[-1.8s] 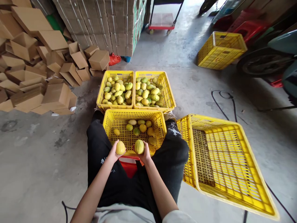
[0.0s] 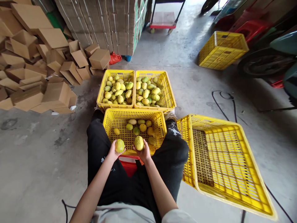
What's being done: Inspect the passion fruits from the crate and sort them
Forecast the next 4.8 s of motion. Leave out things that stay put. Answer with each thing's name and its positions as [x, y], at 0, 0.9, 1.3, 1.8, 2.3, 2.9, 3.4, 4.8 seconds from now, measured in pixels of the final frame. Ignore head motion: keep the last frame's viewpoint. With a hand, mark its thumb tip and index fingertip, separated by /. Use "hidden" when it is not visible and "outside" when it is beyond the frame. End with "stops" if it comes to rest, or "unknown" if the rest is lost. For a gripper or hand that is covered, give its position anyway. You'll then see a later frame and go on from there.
smooth yellow-green passion fruit: [120, 146] [120, 147] [120, 147] [120, 147] [120, 147] [120, 146] [121, 147] [113, 150]

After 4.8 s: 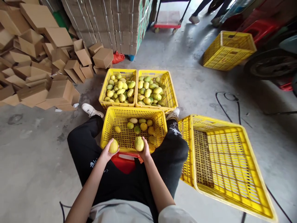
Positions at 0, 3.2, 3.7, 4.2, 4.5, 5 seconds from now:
smooth yellow-green passion fruit: [113, 146] hidden [124, 149] [118, 147] [121, 147] [114, 142]
ridged yellow-green passion fruit: [139, 144] [138, 145] [137, 147] [131, 145] [135, 146] [143, 146]
right hand: [142, 137]/[140, 138] [142, 139]/[137, 139] [142, 138]/[137, 140] [135, 137]/[129, 140] [140, 136]/[135, 140] [147, 139]/[142, 138]

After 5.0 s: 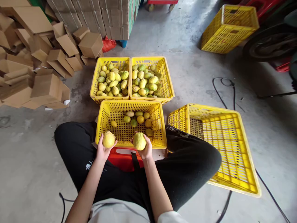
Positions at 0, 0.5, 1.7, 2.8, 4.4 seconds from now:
smooth yellow-green passion fruit: [109, 140] [117, 140] hidden [118, 143] [119, 144]
ridged yellow-green passion fruit: [139, 141] [128, 140] stops
left hand: [103, 134]/[108, 132] [117, 133]/[117, 133] unknown
right hand: [142, 134]/[138, 133] [130, 133]/[128, 135] [132, 133]/[127, 135] [130, 134]/[130, 134] [133, 132]/[129, 136]

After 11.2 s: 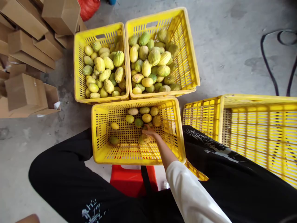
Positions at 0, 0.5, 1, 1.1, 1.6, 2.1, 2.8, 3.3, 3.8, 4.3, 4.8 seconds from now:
bumpy pale green passion fruit: [147, 128] [146, 130] [131, 135] [124, 148] [108, 166] [115, 146] [118, 145] [117, 151] [119, 154] [118, 148] [121, 149]
large wrinkled yellow passion fruit: [148, 139] [148, 138] [138, 152] [136, 168] [154, 154] [142, 153] [146, 161] [147, 159] [141, 160] [143, 161] [143, 162]
right hand: [141, 131]/[144, 125] [145, 129]/[145, 126] [140, 146]/[134, 128] [135, 162]/[126, 142] [164, 140]/[149, 130] [149, 146]/[140, 138] [149, 149]/[138, 145] [151, 147]/[143, 141] [142, 155]/[134, 144] [153, 159]/[146, 136] [151, 161]/[142, 137]

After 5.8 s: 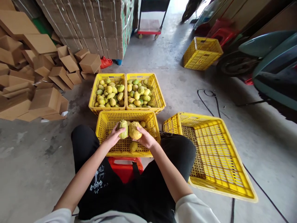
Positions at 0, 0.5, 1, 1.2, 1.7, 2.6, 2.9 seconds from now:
left hand: [126, 128]/[124, 122] [123, 125]/[123, 124] [122, 127]/[123, 128] [126, 126]/[124, 125] [119, 124]/[122, 124] [121, 122]/[121, 122] [122, 125]/[124, 124]
right hand: [135, 127]/[133, 125] [139, 129]/[138, 124] [137, 126]/[133, 127] [142, 123]/[138, 123] [140, 126]/[136, 125] [139, 123]/[136, 123] [139, 127]/[135, 126]

